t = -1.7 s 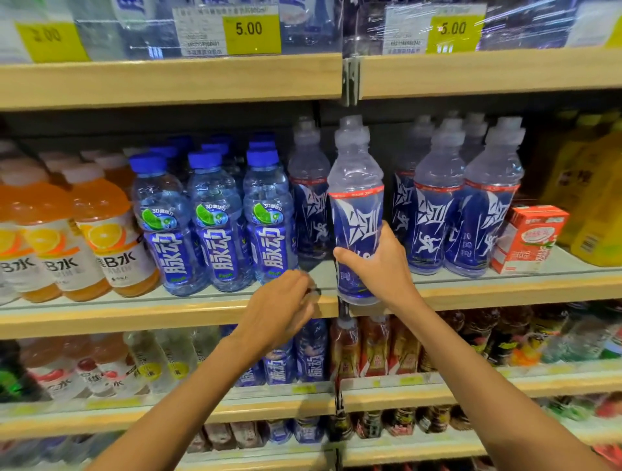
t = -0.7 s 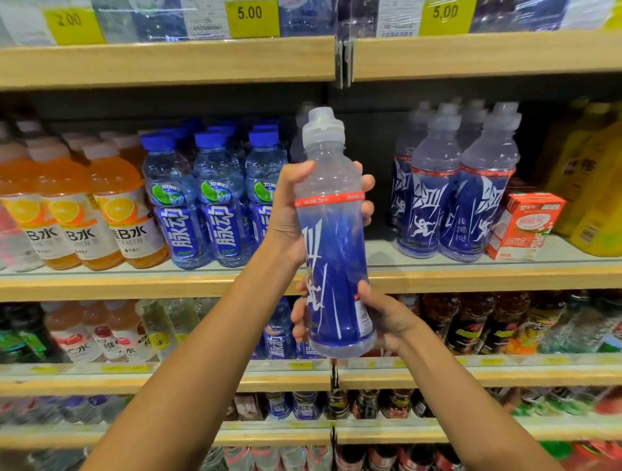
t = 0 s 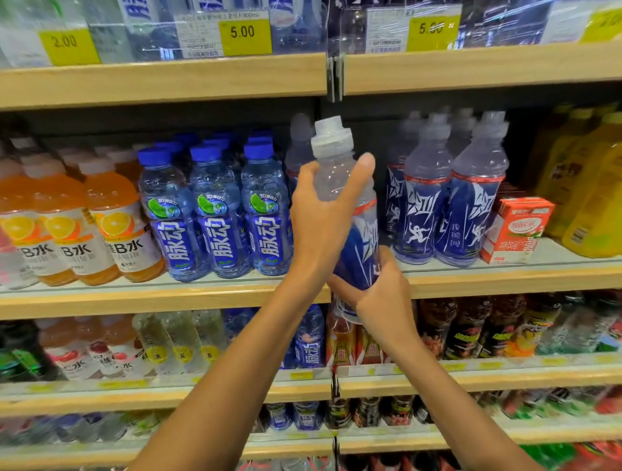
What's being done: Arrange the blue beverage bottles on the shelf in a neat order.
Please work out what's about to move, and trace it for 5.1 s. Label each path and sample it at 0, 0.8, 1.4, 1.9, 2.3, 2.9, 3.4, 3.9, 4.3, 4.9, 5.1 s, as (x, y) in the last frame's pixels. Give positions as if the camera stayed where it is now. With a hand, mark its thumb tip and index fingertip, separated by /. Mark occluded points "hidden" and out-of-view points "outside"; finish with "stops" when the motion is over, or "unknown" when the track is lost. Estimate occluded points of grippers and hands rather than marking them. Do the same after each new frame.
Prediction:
tall blue sports drink bottle with white cap: (348, 219) (341, 226) (351, 211) (352, 219) (363, 219) (374, 196) (367, 185) (366, 179) stops
tall blue sports drink bottle with white cap: (300, 165) (300, 165) (300, 165) (300, 165) (300, 165) (300, 165) (300, 165) (300, 165) (300, 165) (301, 181) (318, 186)
left hand: (365, 161)/(350, 164) (347, 163)/(371, 164) (375, 154)/(348, 156) (370, 159)/(376, 158) (332, 181)/(348, 189) (346, 279)/(341, 265) (349, 286)/(342, 270) (346, 284)/(340, 269) (316, 291)/(317, 270) (315, 293)/(312, 270) (317, 285)/(312, 272)
right hand: (323, 273)/(350, 249) (335, 294)/(316, 272) (324, 271)/(354, 240) (343, 288)/(342, 250) (340, 273)/(359, 242) (345, 235)/(376, 216) (351, 233)/(379, 219) (350, 222)/(386, 203) (312, 228)/(329, 216) (299, 221)/(317, 205) (315, 218)/(335, 227)

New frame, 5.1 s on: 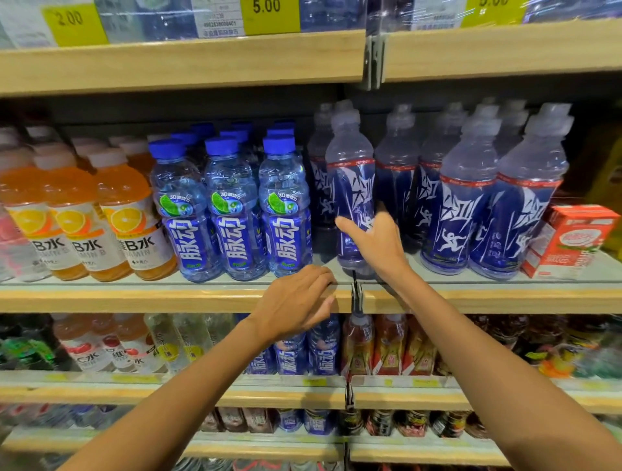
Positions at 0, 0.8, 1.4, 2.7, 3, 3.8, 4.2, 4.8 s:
tall blue sports drink bottle with white cap: (353, 192) (369, 245) (382, 250) (395, 247) (391, 236) (385, 238) (385, 246) (421, 210)
left hand: (336, 294)/(331, 277) (362, 173)/(361, 181) (368, 164)/(379, 179) (374, 165)/(404, 157) (373, 167)/(368, 176) (383, 177)/(388, 174) (384, 185)/(403, 181) (364, 265)/(360, 258)
right hand: (336, 220)/(358, 230) (367, 271)/(354, 256) (347, 292)/(337, 275) (352, 311)/(330, 287) (363, 310)/(355, 279) (378, 304)/(365, 264) (343, 311)/(355, 271) (383, 260)/(402, 233)

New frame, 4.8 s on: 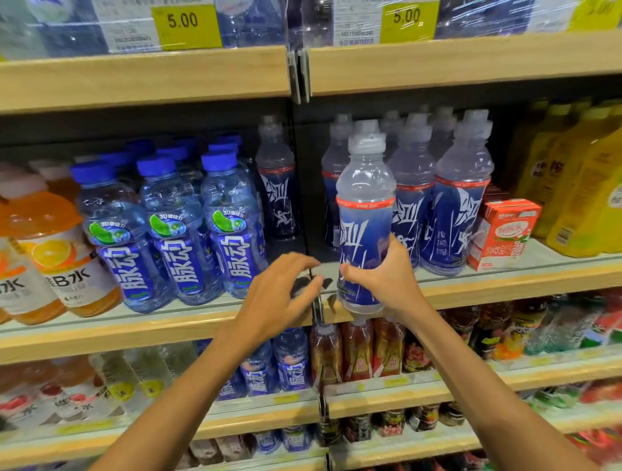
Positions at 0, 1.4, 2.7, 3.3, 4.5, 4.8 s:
tall blue sports drink bottle with white cap: (365, 218) (348, 189) stops
tall blue sports drink bottle with white cap: (278, 181) (278, 181) (284, 186) (331, 230) (372, 223) (365, 221)
left hand: (320, 276)/(317, 268) (311, 311)/(303, 293) (293, 315)/(290, 287) (293, 200)/(302, 202) (337, 161)/(334, 169) (383, 165)/(346, 161)
right hand: (339, 269)/(354, 240) (347, 238)/(361, 226) (273, 227)/(299, 206) (318, 287)/(338, 253) (341, 281)/(362, 251) (332, 280)/(367, 245)

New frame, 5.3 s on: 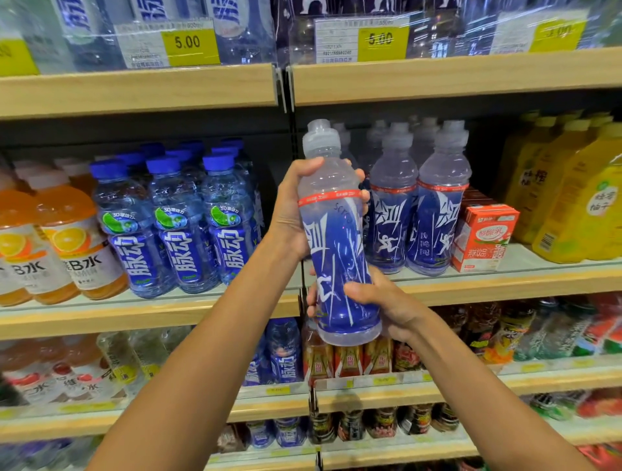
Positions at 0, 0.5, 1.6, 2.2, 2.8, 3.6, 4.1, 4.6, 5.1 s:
tall blue sports drink bottle with white cap: (336, 235) (347, 219) (342, 253) (415, 215) (407, 213) (393, 200) stops
left hand: (338, 163)/(358, 169) (319, 167)/(324, 177) (340, 180)/(367, 174) (368, 273)/(362, 263) (363, 297)/(358, 274) (361, 297)/(357, 272) (298, 204)/(302, 201) (324, 200)/(326, 190) (319, 203)/(318, 192)
right hand: (335, 293)/(310, 278) (320, 274)/(345, 250) (329, 303)/(322, 276) (376, 256)/(410, 237) (387, 266)/(422, 239) (375, 241)/(411, 224) (344, 246)/(364, 223) (328, 223)/(356, 212) (334, 232)/(354, 229)

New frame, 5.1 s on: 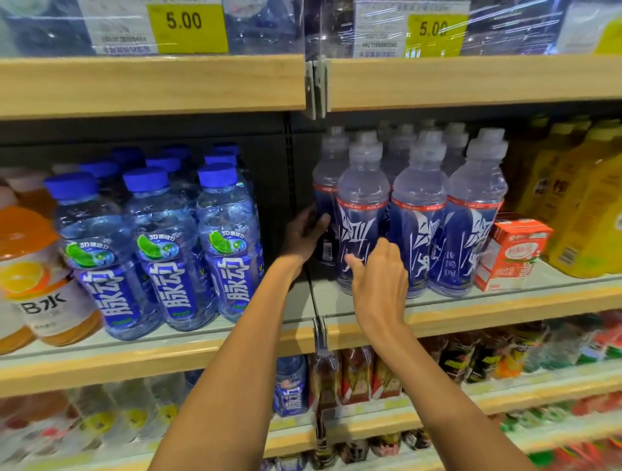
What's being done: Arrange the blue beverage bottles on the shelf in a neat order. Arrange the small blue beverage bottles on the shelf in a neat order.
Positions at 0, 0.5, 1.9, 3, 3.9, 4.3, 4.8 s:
tall blue sports drink bottle with white cap: (362, 214) (371, 224) stops
small blue-capped bottle with blue lime label: (231, 243) (231, 243) (235, 244) (199, 298) (208, 304) (213, 282) (178, 311)
left hand: (327, 216)/(323, 203) (339, 226)/(340, 213) (207, 350)/(210, 333) (209, 252)/(204, 236) (200, 239)/(225, 244) (242, 230)/(205, 222) (168, 234)/(227, 235)
right hand: (350, 252)/(371, 248) (357, 266)/(391, 246) (217, 291)/(258, 261) (187, 355)/(222, 304) (186, 401)/(211, 340) (187, 355)/(240, 306) (197, 392)/(173, 358)

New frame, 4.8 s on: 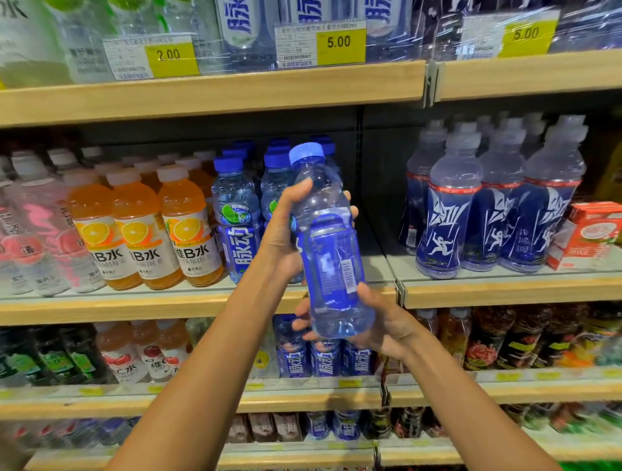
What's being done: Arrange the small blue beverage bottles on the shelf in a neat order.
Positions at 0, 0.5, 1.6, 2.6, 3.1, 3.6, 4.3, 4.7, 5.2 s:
small blue-capped bottle with blue lime label: (328, 241) (343, 236) (340, 254) (385, 217) (385, 198) stops
small blue-capped bottle with pale lime label: (329, 155) (329, 155) (329, 155) (329, 155) (329, 155) (329, 155) (321, 195) (342, 201) (355, 265)
left hand: (330, 185)/(351, 196) (326, 186)/(320, 192) (339, 183)/(364, 187) (350, 303)/(351, 278) (351, 304)/(351, 279) (333, 301)/(334, 281) (331, 303)/(330, 277) (337, 295)/(332, 283) (360, 213)/(353, 212)
right hand: (346, 292)/(303, 287) (314, 295)/(330, 269) (314, 302)/(328, 272) (369, 255)/(402, 232) (376, 234)/(396, 229) (365, 242)/(380, 229) (306, 231)/(321, 216) (327, 234)/(346, 218) (335, 314)/(350, 279)

